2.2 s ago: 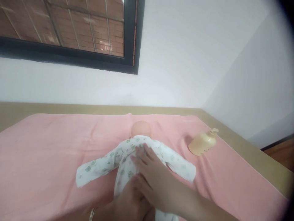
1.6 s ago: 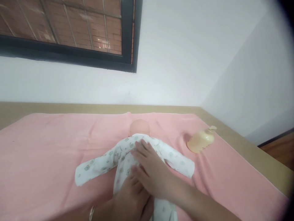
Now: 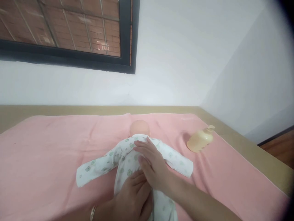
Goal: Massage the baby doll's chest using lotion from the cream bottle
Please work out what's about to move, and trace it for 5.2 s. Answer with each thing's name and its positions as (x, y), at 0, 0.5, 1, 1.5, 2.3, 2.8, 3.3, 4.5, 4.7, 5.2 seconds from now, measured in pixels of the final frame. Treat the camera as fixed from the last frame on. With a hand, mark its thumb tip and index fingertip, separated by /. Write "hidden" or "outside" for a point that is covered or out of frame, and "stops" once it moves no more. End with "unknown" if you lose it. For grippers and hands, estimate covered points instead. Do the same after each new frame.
baby doll in white patterned onesie: (139, 170) (139, 171) (139, 171) (139, 171) (141, 171) (141, 169) (143, 174) stops
left hand: (152, 196)/(161, 189) (151, 195)/(161, 181) (151, 197)/(164, 186) (153, 201)/(165, 195) (140, 139)/(134, 145) (135, 138)/(134, 141) (137, 139)/(135, 145) stops
right hand: (142, 159)/(133, 151) (144, 154)/(135, 148) (138, 159)/(130, 155) (138, 160)/(131, 155) (144, 138)/(149, 144) (142, 141)/(144, 142) (145, 139)/(147, 145) (149, 139)/(150, 146) (149, 141)/(150, 147) (148, 137)/(150, 146)

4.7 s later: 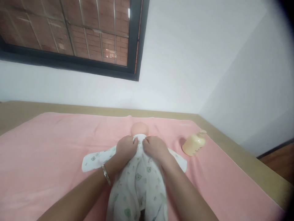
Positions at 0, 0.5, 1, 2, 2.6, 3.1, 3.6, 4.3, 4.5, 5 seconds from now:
baby doll in white patterned onesie: (140, 169) (140, 169) (140, 169) (141, 169) (141, 169) (141, 171) (141, 170) (141, 170) (141, 171) (140, 176)

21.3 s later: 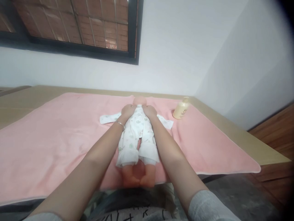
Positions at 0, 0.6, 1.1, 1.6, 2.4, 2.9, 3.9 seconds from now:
left hand: (136, 106)/(134, 111) (136, 106)/(134, 111) (136, 106)/(134, 111) (136, 106)/(134, 111) (127, 110)/(124, 111) (122, 113)/(120, 116) (123, 113)/(120, 115)
right hand: (144, 105)/(145, 109) (144, 105)/(144, 110) (143, 105)/(144, 109) (144, 105)/(144, 109) (143, 105)/(144, 103) (130, 112)/(127, 110) (134, 113)/(132, 106)

